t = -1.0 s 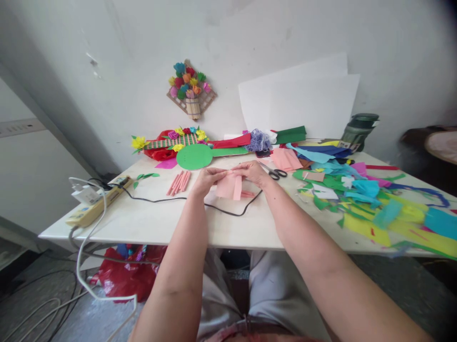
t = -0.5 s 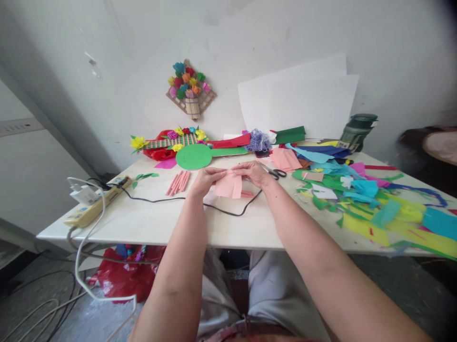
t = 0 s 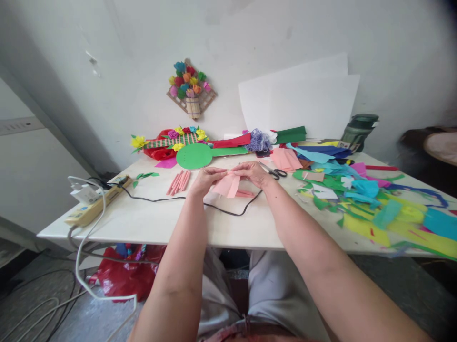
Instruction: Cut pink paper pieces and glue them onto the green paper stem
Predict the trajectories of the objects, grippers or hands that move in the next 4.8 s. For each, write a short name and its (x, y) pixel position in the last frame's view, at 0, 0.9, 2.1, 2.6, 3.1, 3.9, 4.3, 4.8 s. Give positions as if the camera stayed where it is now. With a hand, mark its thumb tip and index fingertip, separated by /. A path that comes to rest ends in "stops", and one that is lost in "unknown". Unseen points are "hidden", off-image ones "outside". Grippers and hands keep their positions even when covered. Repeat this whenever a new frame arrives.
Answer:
partly rolled pink paper sheet: (227, 183) (230, 185) (229, 185) (229, 186) (230, 186) (233, 184) (236, 184) (238, 183)
left hand: (227, 175)/(227, 171) (227, 174)/(228, 173) (228, 177)/(228, 174) (229, 178)/(229, 173) (231, 178)/(230, 178) (231, 176)/(229, 176) (231, 176)/(229, 176) (231, 181)/(227, 181)

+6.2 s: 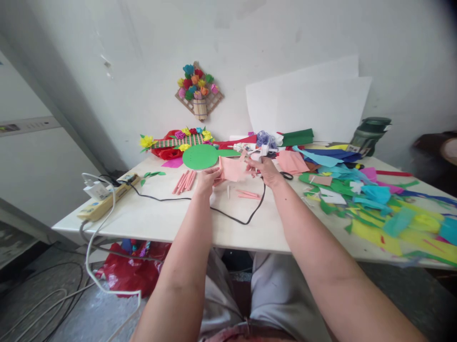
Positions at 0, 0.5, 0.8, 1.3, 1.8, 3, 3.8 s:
partly rolled pink paper sheet: (233, 169) (236, 172) (241, 179) (243, 184) (235, 176) (222, 163) (222, 163)
white corded hot glue gun: (254, 149) (254, 149) (257, 148) (248, 152) (256, 150) (246, 155) (245, 158)
left hand: (225, 169)/(224, 169) (228, 171)/(227, 172) (233, 177)/(232, 177) (237, 181)/(235, 182) (229, 174)/(226, 175) (217, 164)/(217, 165) (218, 163)/(219, 163)
right hand: (246, 160)/(249, 165) (245, 164)/(250, 164) (245, 161)/(250, 160) (239, 167)/(244, 165) (246, 161)/(250, 161) (239, 171)/(240, 166) (234, 174)/(234, 168)

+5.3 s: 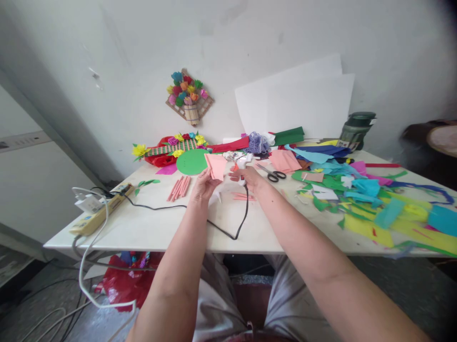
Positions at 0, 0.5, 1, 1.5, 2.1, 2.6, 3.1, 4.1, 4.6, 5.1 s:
partly rolled pink paper sheet: (216, 166) (214, 168) (219, 166) (220, 167) (222, 168) (226, 170) (226, 173) stops
white corded hot glue gun: (239, 159) (239, 155) (236, 155) (251, 151) (261, 147) (243, 156) stops
left hand: (212, 167)/(210, 168) (211, 169)/(210, 171) (216, 169)/(215, 166) (214, 170)/(213, 168) (215, 171)/(214, 170) (217, 172)/(217, 172) stops
right hand: (231, 174)/(234, 170) (228, 171)/(230, 165) (223, 173)/(228, 167) (239, 166)/(243, 162) (253, 159)/(254, 158) (237, 166)/(240, 171) (236, 169)/(240, 175) (235, 169)/(243, 176) stops

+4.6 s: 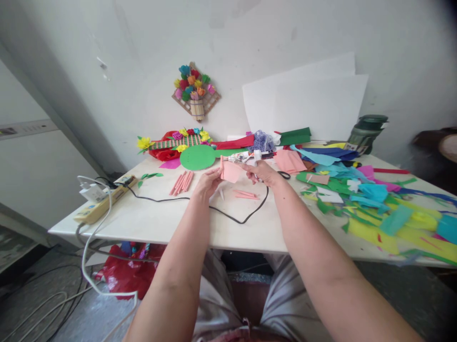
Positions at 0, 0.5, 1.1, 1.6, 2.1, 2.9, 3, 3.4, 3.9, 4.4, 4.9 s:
partly rolled pink paper sheet: (231, 171) (232, 171) (230, 171) (228, 169) (227, 168) (225, 165) (225, 165) (224, 164) stops
right hand: (239, 165)/(247, 172) (240, 164)/(248, 171) (238, 166)/(246, 173) (237, 168)/(246, 174) (237, 169)/(246, 175) (236, 171)/(246, 176) stops

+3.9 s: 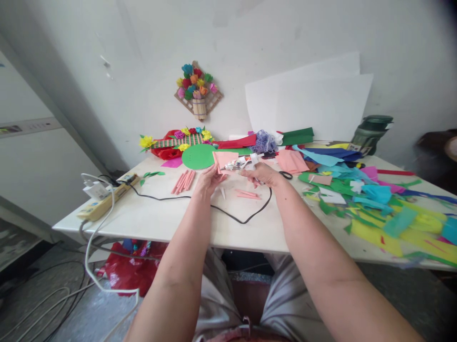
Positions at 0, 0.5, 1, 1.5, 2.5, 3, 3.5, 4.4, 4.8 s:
partly rolled pink paper sheet: (225, 161) (225, 160) (225, 161) (225, 161) (227, 164) (231, 167) (236, 171) (238, 177) (238, 176)
white corded hot glue gun: (243, 162) (243, 162) (243, 162) (242, 163) (256, 155) (250, 170) (252, 173) hidden hidden
left hand: (218, 165)/(219, 165) (217, 165)/(218, 165) (218, 165)/(219, 166) (218, 165)/(218, 164) (218, 167)/(218, 165) (222, 167)/(223, 167) (228, 171)/(228, 171) (232, 174)/(231, 174) (233, 174)/(232, 173)
right hand: (238, 174)/(246, 176) (238, 175)/(247, 177) (238, 173)/(246, 178) (238, 175)/(247, 179) (252, 165)/(255, 164) (250, 174)/(249, 167) (249, 154)/(246, 158) (237, 168)/(242, 173) (237, 168)/(246, 172)

